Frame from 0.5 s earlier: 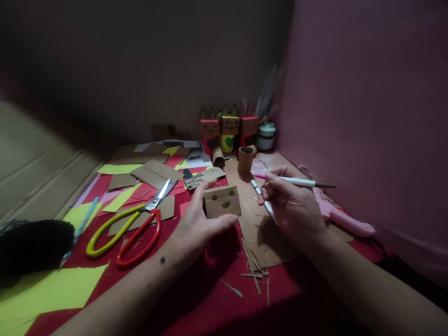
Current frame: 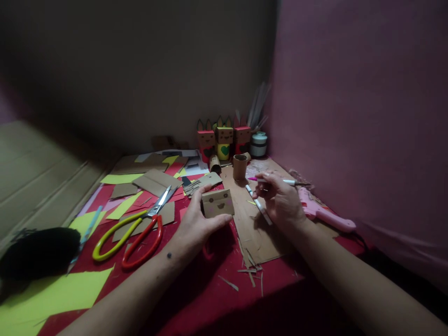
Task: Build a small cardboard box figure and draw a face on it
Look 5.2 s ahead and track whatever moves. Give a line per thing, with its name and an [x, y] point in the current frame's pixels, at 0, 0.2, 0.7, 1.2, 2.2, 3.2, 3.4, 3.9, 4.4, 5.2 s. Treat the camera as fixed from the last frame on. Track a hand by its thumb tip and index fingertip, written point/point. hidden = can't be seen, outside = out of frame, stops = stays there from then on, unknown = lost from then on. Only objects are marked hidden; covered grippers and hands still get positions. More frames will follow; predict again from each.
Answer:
small cardboard box with drawn face: [218, 204] [214, 201] [231, 215] [245, 207] stops
white dual-tip marker with pink and brown tips: [280, 181] [273, 181] [277, 180] [290, 176] [288, 180] [261, 213] [264, 217] [270, 229] [247, 213] [254, 218]
small white marker cap: hidden hidden hidden hidden [214, 221] [221, 218] [226, 223] [229, 238] [246, 241] [278, 245]
left hand: [232, 214]/[212, 187] [229, 207]/[207, 183] [241, 231]/[227, 199] [240, 233]/[229, 190] [214, 220]/[210, 216] [222, 216]/[223, 222] [222, 223]/[226, 227] [224, 243]/[231, 243] [228, 239]/[235, 239] [212, 199]/[211, 204]
right hand: [261, 176]/[259, 177] [258, 177]/[258, 177] [260, 175]/[264, 177] [275, 171]/[278, 171] [271, 178]/[271, 177] [238, 218]/[242, 219] [236, 224]/[242, 226] [235, 242]/[246, 241] [229, 227]/[235, 231] [242, 207]/[224, 216]

